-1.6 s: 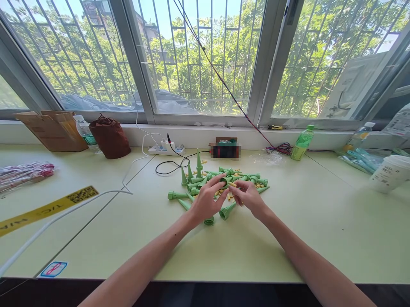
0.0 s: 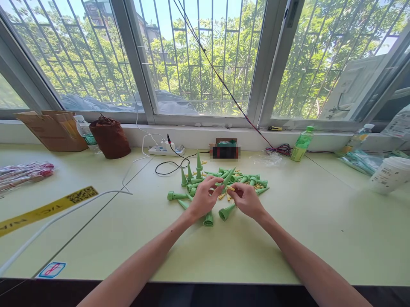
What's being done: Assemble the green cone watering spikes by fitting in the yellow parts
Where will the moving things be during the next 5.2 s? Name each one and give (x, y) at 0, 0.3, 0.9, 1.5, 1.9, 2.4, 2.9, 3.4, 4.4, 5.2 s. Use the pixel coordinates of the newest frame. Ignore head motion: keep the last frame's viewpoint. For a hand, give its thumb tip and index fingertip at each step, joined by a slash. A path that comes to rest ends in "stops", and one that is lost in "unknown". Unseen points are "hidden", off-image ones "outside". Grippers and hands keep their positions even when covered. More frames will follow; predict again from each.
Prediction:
green cone watering spike: (227, 179) (227, 179) (226, 179) (225, 179) (226, 179) (226, 179) (224, 184) (224, 187) (227, 191) (230, 178)
small yellow valve: (231, 189) (231, 189) (230, 188) (227, 188) (227, 188) (229, 188) (229, 187) (229, 186) (232, 184) (234, 181)
right hand: (228, 191)/(231, 197) (226, 190)/(231, 198) (226, 190)/(228, 197) (226, 187)/(228, 198) (226, 187)/(230, 198) (228, 185)/(232, 197) (227, 187)/(231, 197) (228, 186)/(231, 197) (234, 180)/(241, 195) (235, 178)/(237, 190)

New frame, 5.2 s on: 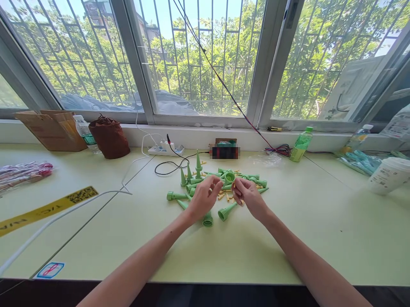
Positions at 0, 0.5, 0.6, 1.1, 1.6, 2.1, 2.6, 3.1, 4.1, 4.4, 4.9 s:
green cone watering spike: (230, 178) (225, 189) (224, 186) (229, 185) (226, 185) (227, 193) (227, 191) (227, 187) (225, 191) (225, 184) (228, 185)
left hand: (222, 182)/(224, 185) (223, 182)/(220, 199) (224, 186)/(220, 198) (228, 192)/(234, 189) (223, 182)/(223, 201) (227, 187)/(219, 198) (229, 193)/(222, 195) (225, 192)/(231, 185) (225, 185)/(217, 199) (228, 189)/(222, 197) (227, 191)/(229, 187)
right hand: (235, 178)/(237, 190) (230, 185)/(236, 197) (230, 185)/(236, 197) (232, 181)/(237, 195) (232, 182)/(236, 194) stops

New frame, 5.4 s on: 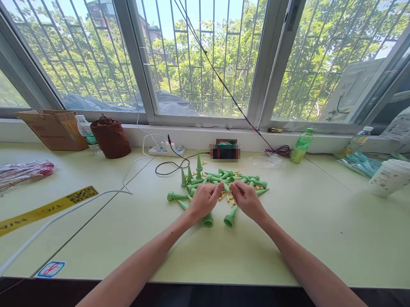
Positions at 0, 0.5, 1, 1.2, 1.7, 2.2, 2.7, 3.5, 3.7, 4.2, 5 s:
green cone watering spike: (225, 184) (228, 193) (227, 192) (227, 190) (227, 186) (225, 189) (225, 185) (229, 186) (231, 183) (227, 192) (227, 193)
left hand: (222, 184)/(220, 200) (228, 189)/(220, 199) (230, 193)/(223, 193) (229, 193)/(226, 188) (225, 191)/(229, 181) (223, 183)/(217, 203) (228, 191)/(222, 199) (226, 192)/(232, 182) (224, 185)/(223, 183) (227, 187)/(226, 183) (228, 194)/(229, 184)
right hand: (231, 185)/(235, 196) (232, 184)/(235, 196) (233, 183)/(235, 196) (233, 183)/(234, 195) (232, 183)/(234, 195) (230, 186)/(237, 198) (231, 184)/(236, 198) (233, 182)/(235, 195) (237, 178)/(238, 191) (231, 185)/(235, 197) (232, 182)/(236, 199)

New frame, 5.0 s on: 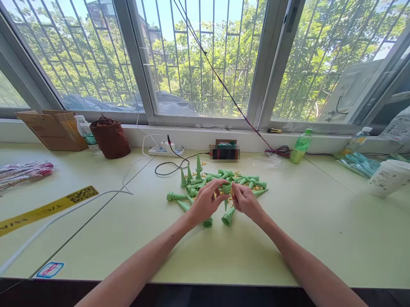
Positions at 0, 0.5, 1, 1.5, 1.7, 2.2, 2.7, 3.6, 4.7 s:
green cone watering spike: (227, 194) (228, 188) (226, 189) (228, 192) (227, 189) (228, 187) (231, 185) (228, 195) (228, 193)
left hand: (228, 195)/(228, 184) (226, 194)/(229, 183) (223, 183)/(224, 203) (226, 188)/(221, 205) (230, 194)/(225, 205) (230, 198)/(234, 195) (225, 187)/(226, 179) (230, 194)/(229, 186) (231, 194)/(231, 180)

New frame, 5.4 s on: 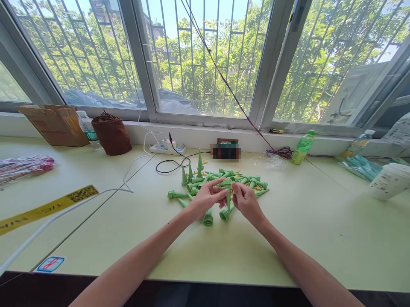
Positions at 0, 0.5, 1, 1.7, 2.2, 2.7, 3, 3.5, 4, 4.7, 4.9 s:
green cone watering spike: (229, 193) (226, 197) (225, 200) (225, 200) (224, 199) (220, 194) (219, 202) (219, 210) (219, 218) stops
left hand: (231, 190)/(229, 178) (232, 189)/(233, 184) (231, 190)/(232, 183) (231, 189)/(232, 182) (230, 188)/(235, 181) (226, 185)/(224, 178) (224, 191)/(224, 184) (222, 196)/(221, 197) (224, 192)/(223, 194) (231, 203)/(228, 197) (231, 203)/(228, 199)
right hand: (232, 183)/(236, 198) (227, 187)/(229, 200) (227, 190)/(236, 202) (226, 191)/(235, 203) (231, 186)/(233, 202) (239, 178)/(240, 189) (234, 188)/(233, 189) (235, 192)/(229, 190) (236, 191)/(228, 190) (233, 193)/(225, 190) (233, 193)/(225, 190)

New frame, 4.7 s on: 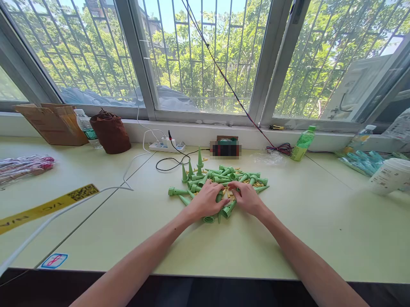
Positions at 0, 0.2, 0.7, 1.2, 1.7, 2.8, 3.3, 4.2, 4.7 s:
left hand: (231, 200)/(228, 194) (232, 200)/(229, 196) (233, 201)/(230, 195) (232, 201)/(229, 198) (232, 202)/(226, 200) (231, 202)/(227, 201) (229, 201)/(225, 202) (230, 199)/(234, 190) (230, 193)/(230, 185)

